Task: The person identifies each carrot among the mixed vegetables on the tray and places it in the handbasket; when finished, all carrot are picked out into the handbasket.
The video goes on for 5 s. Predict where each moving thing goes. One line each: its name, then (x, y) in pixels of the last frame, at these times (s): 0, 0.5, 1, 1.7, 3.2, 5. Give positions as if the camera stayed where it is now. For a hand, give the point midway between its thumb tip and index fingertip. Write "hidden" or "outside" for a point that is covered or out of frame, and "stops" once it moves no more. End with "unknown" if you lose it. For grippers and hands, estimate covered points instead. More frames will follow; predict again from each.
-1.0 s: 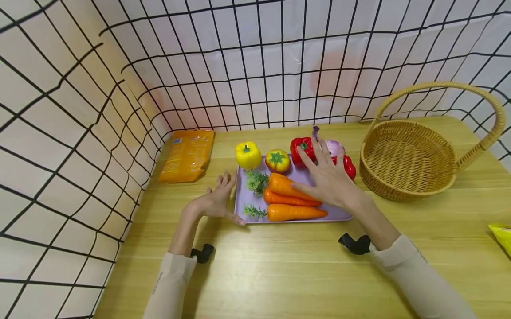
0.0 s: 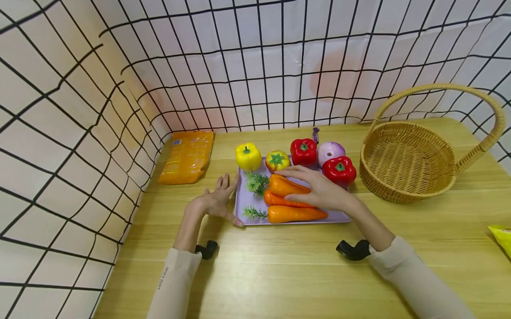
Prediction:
orange carrot with green top: (291, 189) (289, 187) (289, 187) (288, 188) (400, 150) (411, 150)
right hand: (285, 186) (283, 186) (282, 186) (281, 186) (384, 142) (395, 134)

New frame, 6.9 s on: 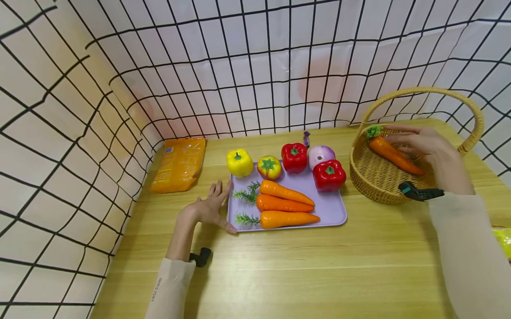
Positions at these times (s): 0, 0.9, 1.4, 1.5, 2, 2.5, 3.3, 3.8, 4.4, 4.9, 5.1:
orange carrot with green top: (285, 193) (285, 193) (285, 193) (285, 193) (283, 191) (282, 191) (283, 191) (283, 191) (284, 189) (291, 177) (306, 172)
right hand: (384, 132) (332, 169) (289, 189) (286, 189) (279, 187) (278, 187) (276, 187) (277, 187) (278, 184) (288, 173) (300, 166)

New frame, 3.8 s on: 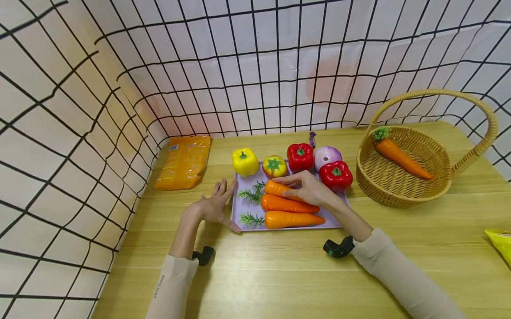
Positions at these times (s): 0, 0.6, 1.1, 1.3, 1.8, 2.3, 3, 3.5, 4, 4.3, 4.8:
orange carrot with green top: (287, 191) (290, 189) (297, 178) (312, 173) (352, 161) (387, 156) (410, 161) (420, 144) (405, 151) (405, 157) (403, 164)
right hand: (282, 187) (283, 184) (294, 173) (307, 167) (345, 153) (379, 144) (400, 146) (416, 128) (398, 140) (395, 145) (392, 152)

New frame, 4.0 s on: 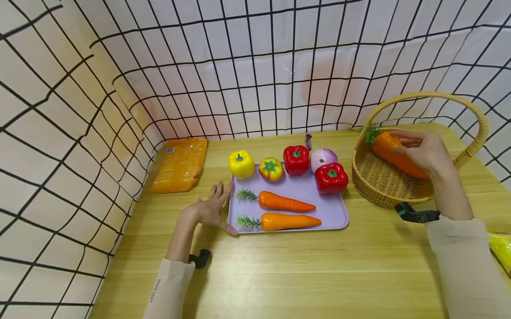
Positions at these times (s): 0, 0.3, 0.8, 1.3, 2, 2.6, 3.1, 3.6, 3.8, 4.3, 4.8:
orange carrot with green top: (399, 152) (398, 158) (397, 165) (392, 172) stops
right hand: (392, 141) (390, 146) (386, 153) (383, 158) (385, 159) (388, 159) (389, 150) (381, 155) (366, 160) (297, 188) (273, 196)

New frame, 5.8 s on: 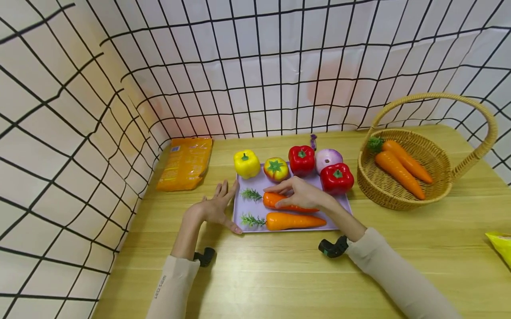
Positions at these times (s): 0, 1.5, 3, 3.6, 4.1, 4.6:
dark orange carrot with green top: (289, 203) (294, 188) (411, 165) (429, 158) (433, 143) hidden
right hand: (273, 198) (281, 184) (389, 152) (406, 142) (420, 120) unknown

